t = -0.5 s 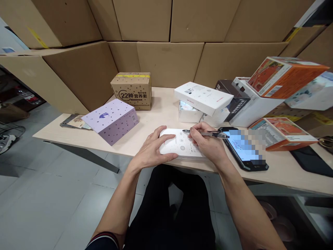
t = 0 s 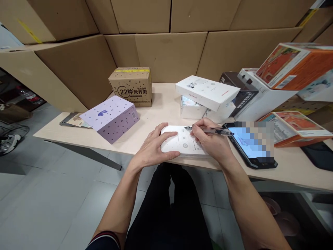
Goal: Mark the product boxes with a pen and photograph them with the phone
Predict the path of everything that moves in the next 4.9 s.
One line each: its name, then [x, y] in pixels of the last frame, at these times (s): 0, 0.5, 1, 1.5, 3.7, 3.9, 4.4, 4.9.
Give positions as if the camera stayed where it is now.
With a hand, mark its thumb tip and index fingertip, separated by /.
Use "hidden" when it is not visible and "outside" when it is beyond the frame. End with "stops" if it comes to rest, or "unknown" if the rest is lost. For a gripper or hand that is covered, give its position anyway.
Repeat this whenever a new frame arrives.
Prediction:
flat white product box: [186, 142] [191, 142] [191, 142] [191, 141] [176, 135] stops
black and clear pen: [209, 131] [226, 115] [225, 130] [224, 127] stops
rugged black phone: [251, 144] [251, 144] [251, 144] [246, 141] [211, 142] [209, 140] [207, 137] [208, 133]
left hand: [179, 154]/[177, 134] [178, 155]/[176, 135] [176, 155]/[176, 136] [178, 153]/[176, 135] [172, 144]/[175, 133] [179, 148]/[185, 137] [187, 151]/[189, 133] [193, 151]/[189, 128]
right hand: [192, 125]/[195, 131] [216, 126]/[214, 119] [229, 138]/[216, 130] [234, 152]/[256, 134] [198, 159]/[231, 135] [196, 156]/[229, 133] [195, 154]/[227, 131] [195, 151]/[228, 128]

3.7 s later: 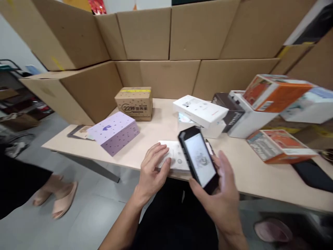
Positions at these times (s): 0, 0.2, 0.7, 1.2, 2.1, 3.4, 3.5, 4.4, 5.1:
flat white product box: [176, 156] [176, 156] [176, 156] [176, 156] [176, 156] [176, 156] [176, 156] [187, 170] [217, 102]
rugged black phone: [199, 159] [197, 158] [196, 155] [197, 152] [195, 152] [244, 158] [252, 160] [244, 165] [244, 165]
left hand: [167, 158]/[171, 149] [173, 163]/[179, 153] [181, 166]/[183, 149] [186, 166]/[183, 145] [188, 162]/[181, 140] [174, 160]/[171, 141] [175, 166]/[170, 140] [162, 185]/[165, 147] [116, 139]/[97, 121]
right hand: [192, 174]/[219, 152] [190, 171]/[216, 152] [189, 168]/[215, 150] [188, 166]/[218, 146] [186, 164]/[214, 143] [225, 165]/[276, 151] [236, 166]/[282, 151] [212, 197]/[213, 155] [218, 112]/[239, 100]

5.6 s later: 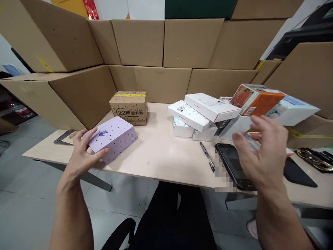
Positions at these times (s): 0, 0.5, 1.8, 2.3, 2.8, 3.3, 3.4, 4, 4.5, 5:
black and clear pen: [208, 157] [208, 157] [208, 157] [208, 157] [208, 157] [212, 151] [206, 152] [213, 152] [282, 146] [220, 115]
purple patterned box: [112, 138] [173, 151] [176, 147] [175, 148] [174, 148] [174, 149] [175, 149] [175, 143] [187, 144] [186, 143]
left hand: [110, 147]/[98, 130] [161, 168]/[151, 130] [149, 157]/[149, 135] [155, 163]/[155, 148] [155, 160]/[159, 155] [155, 156]/[153, 145] [156, 156]/[154, 142] [178, 156]/[181, 146] [188, 157]/[192, 150] [189, 158]/[192, 151]
right hand: [230, 136]/[246, 116] [191, 159]/[191, 146] [204, 164]/[198, 147] [194, 164]/[197, 152] [206, 155]/[208, 154] [209, 153]/[210, 153] [206, 155]/[206, 155] [211, 154]/[208, 156] [305, 163]/[254, 135] [198, 114]/[196, 120]

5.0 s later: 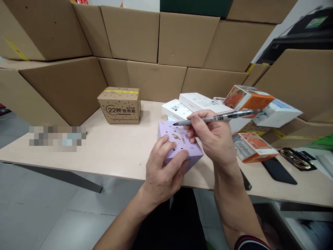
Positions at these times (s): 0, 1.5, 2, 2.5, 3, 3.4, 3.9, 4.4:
black and clear pen: [217, 117] [206, 166] [199, 164] [199, 164] [199, 164] hidden hidden hidden
rugged black phone: [243, 179] [243, 179] [226, 161] [225, 164] [234, 172] [211, 184] [205, 182] [208, 174]
purple patterned box: [180, 144] [176, 141] [177, 140] [177, 142] [168, 143] stops
left hand: [182, 160]/[186, 153] [177, 152]/[181, 146] [176, 152]/[182, 146] [177, 153]/[182, 146] [187, 177]/[190, 158] [196, 178]/[187, 153] [191, 172]/[182, 147] [193, 173]/[181, 146]
right hand: [193, 115]/[190, 121] [211, 162]/[196, 154] [216, 165]/[227, 149] [219, 172]/[235, 158] [211, 187]/[255, 166] [190, 189]/[229, 168] [188, 185]/[224, 162] [189, 183]/[229, 159]

